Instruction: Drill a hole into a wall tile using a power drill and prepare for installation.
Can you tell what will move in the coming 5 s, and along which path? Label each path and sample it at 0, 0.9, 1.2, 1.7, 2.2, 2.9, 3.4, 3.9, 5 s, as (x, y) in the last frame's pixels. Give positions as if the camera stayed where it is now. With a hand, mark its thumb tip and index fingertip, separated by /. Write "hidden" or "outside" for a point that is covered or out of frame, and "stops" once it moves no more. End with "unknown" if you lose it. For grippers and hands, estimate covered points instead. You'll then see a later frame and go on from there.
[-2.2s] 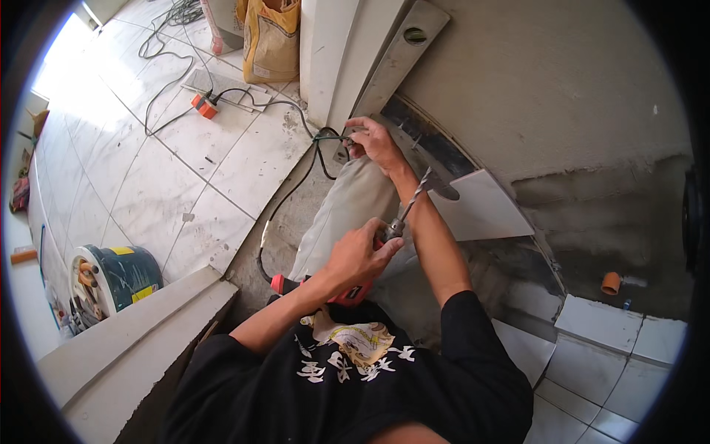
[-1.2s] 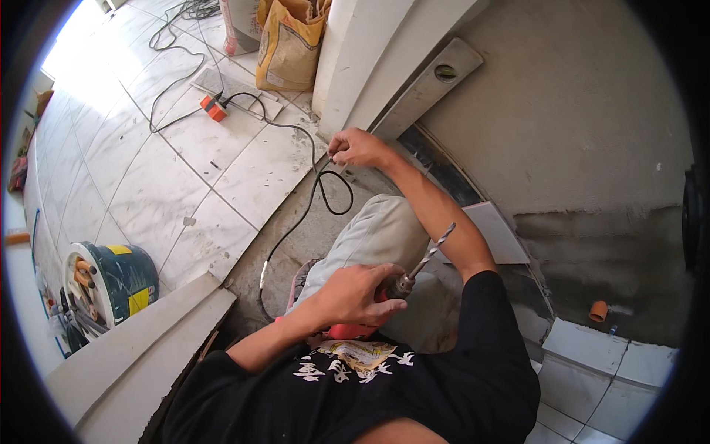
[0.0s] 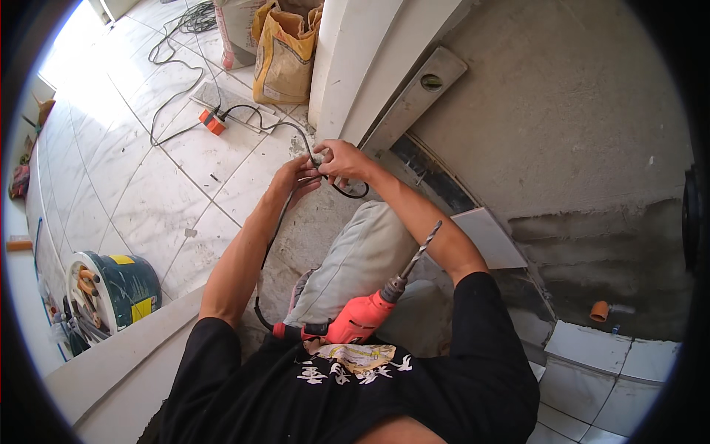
black power cord: (315, 169) (308, 162) (316, 149) (313, 148) (307, 152) (292, 133) (267, 135) (252, 135) (289, 166)
small metal chuck key: hidden hidden (334, 165) (333, 162) (325, 156) (314, 148) (300, 152) (282, 132) hidden
left hand: (306, 158)/(313, 162) (308, 144)/(313, 149) (314, 138)/(319, 147) (311, 132)/(318, 139) (300, 137)/(311, 143) (276, 111)/(283, 112) (254, 107)/(262, 106) (229, 128)/(242, 129) (198, 112)/(201, 109)
right hand: (315, 165)/(315, 165) (314, 153)/(312, 166) (319, 145)/(318, 158) (318, 145)/(320, 158) (310, 146)/(307, 157) (494, 258)/(486, 252) (275, 122)/(271, 129) (268, 110)/(274, 114) (279, 170)/(283, 187)

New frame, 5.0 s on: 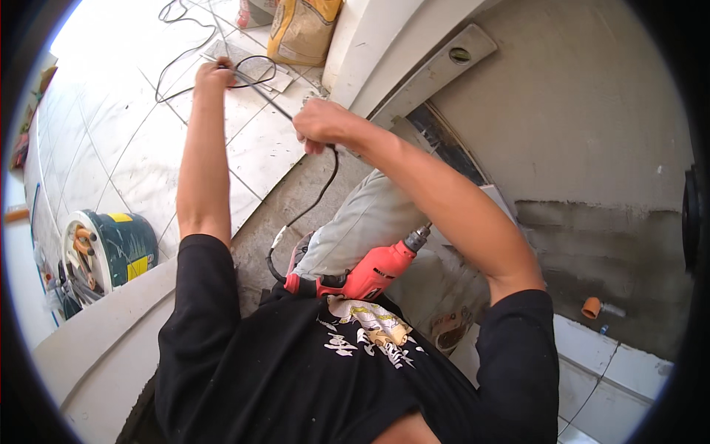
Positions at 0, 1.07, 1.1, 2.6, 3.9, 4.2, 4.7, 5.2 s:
red power drill: (377, 271) (385, 270) (385, 271) (344, 248) (340, 246) (339, 244) (341, 242) (345, 247)
black power cord: (302, 124) (381, 124) (382, 125) (317, 175) (309, 172) stops
small metal chuck key: hidden hidden hidden (386, 201) (365, 199) stops
left hand: (210, 66)/(214, 63) (398, 277)/(409, 232) (399, 281)/(410, 235) (350, 211)/(367, 192) (336, 187)/(352, 177) (334, 187)/(352, 179) (338, 183)/(354, 177) (350, 184)/(363, 187)
right hand: (296, 124)/(298, 142) (390, 139)/(389, 130) (393, 139)/(394, 135) (388, 204)/(382, 201) (374, 197)/(372, 193) (368, 199)/(370, 195) (373, 199)/(367, 190) (365, 198)/(373, 198)

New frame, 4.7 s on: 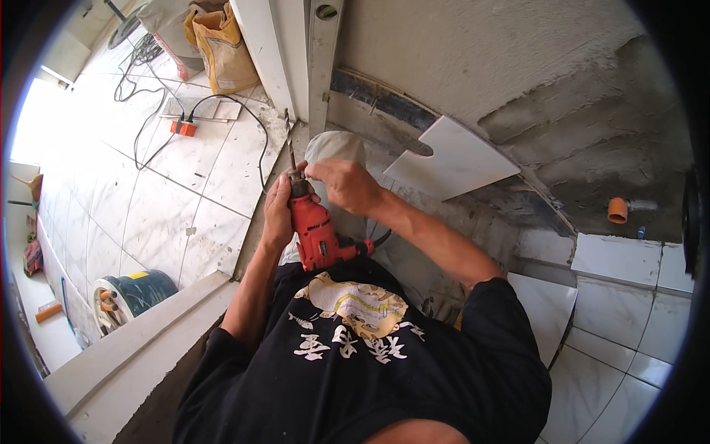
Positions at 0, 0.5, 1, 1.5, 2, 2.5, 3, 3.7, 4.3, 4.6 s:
red power drill: (313, 228) (315, 230) (320, 229) (309, 231) (319, 234) (322, 232) (327, 245) (327, 242) (318, 231) (320, 232)
small metal chuck key: (306, 175) (310, 174) hidden hidden hidden hidden hidden hidden (341, 167) (318, 178)
left hand: (283, 173)/(304, 164) (293, 170)/(313, 169) (307, 162)/(315, 175) (281, 166)/(302, 179) (295, 172)/(315, 178) (295, 171)/(312, 181) (307, 174)/(317, 184) (316, 176)/(323, 186) (287, 185)/(305, 174) (293, 186)/(310, 176)
right hand: (321, 175)/(309, 169) (311, 176)/(319, 174) (314, 163)/(324, 163) (305, 182)/(304, 176) (317, 200)/(307, 186) (310, 175)/(321, 174) (323, 171)/(336, 185) (334, 159)/(340, 195) (343, 156)/(342, 181) (321, 174)/(328, 180)

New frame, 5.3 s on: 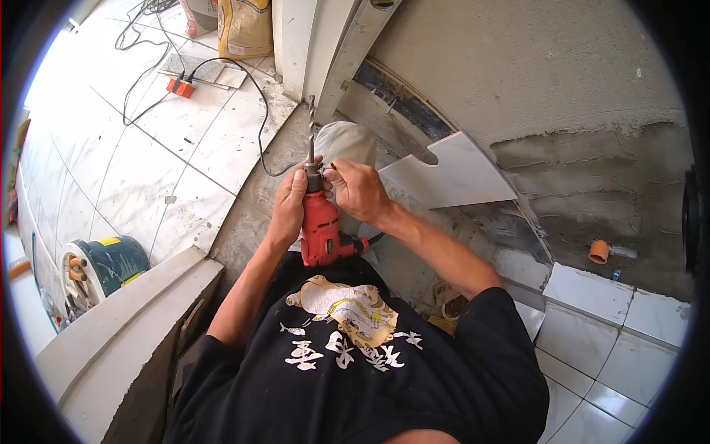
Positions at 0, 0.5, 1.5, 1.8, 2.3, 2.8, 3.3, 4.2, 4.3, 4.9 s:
red power drill: (319, 224) (320, 221) (322, 244) (319, 249) (320, 233) (319, 229) (319, 235) (325, 241) stops
small metal chuck key: (328, 170) (327, 166) hidden hidden (366, 161) (327, 183) (319, 180) (333, 190) stops
left hand: (301, 168)/(321, 161) (303, 163)/(323, 159) (346, 203)/(327, 184) (326, 189)/(321, 193) (308, 185)/(318, 176) (297, 176)/(318, 166) (329, 189)/(314, 168) (340, 202)/(324, 181) (335, 195)/(318, 179) (338, 196)/(320, 189)
right hand: (329, 181)/(333, 177) (332, 171)/(330, 168) (335, 198)/(342, 197) (327, 204)/(329, 204) (360, 162)/(358, 174) (333, 188)/(335, 185) (325, 184)/(329, 180) (333, 199)/(342, 197) (331, 196)/(338, 195) (326, 197)/(335, 201)

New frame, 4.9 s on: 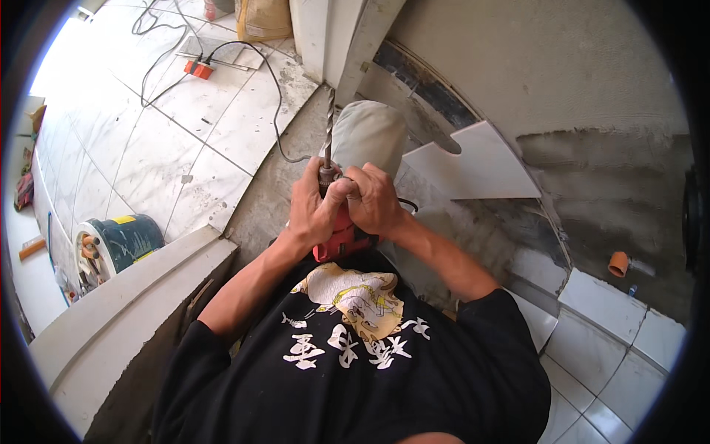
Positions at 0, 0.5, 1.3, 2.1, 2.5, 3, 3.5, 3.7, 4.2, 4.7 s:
small metal chuck key: (345, 179) (347, 157) (344, 163) hidden hidden hidden (361, 158) (348, 172) (344, 164) (349, 161)
left hand: (350, 183)/(333, 174) (329, 157)/(340, 155) (313, 157)/(332, 149) (349, 172)/(346, 158) (349, 179)/(341, 164) (356, 176)/(349, 172) (333, 171)/(325, 145) (321, 161)/(333, 146) (319, 155)/(340, 145) (340, 169)/(332, 155)
right hand: (339, 182)/(348, 187) (349, 160)/(353, 165) (351, 163)/(348, 159) (355, 175)/(350, 178) (346, 180)/(344, 182) (352, 174)/(349, 181) (367, 162)/(362, 169) (352, 165)/(350, 173) (358, 169)/(348, 169) (339, 184)/(334, 180)

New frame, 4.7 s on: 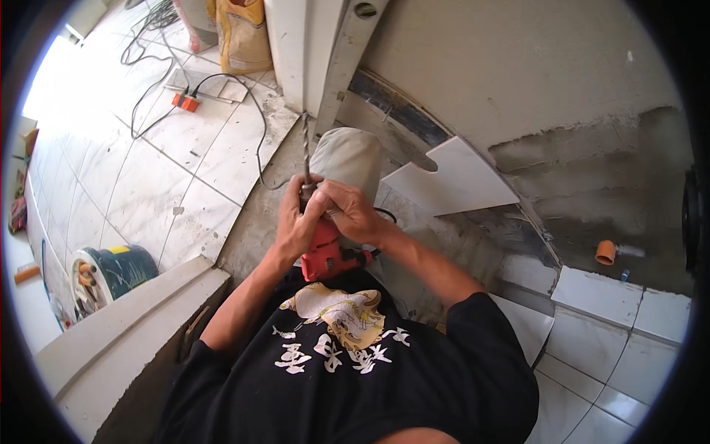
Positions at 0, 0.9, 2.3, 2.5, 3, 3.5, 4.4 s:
small metal chuck key: (334, 185) (342, 179) (332, 181) (331, 184) hidden hidden (329, 210)
left hand: (325, 193)/(318, 181) (317, 183)/(329, 172) (311, 175)/(330, 171) (311, 170)/(332, 175) (326, 196)/(335, 215) (326, 202)/(331, 215) (305, 209)/(314, 189)
right hand: (326, 208)/(321, 203) (348, 187)/(343, 185) (347, 185)/(340, 182) (351, 188)/(339, 188) (349, 233)/(348, 234) (333, 231)/(334, 234) (345, 216)/(333, 216)

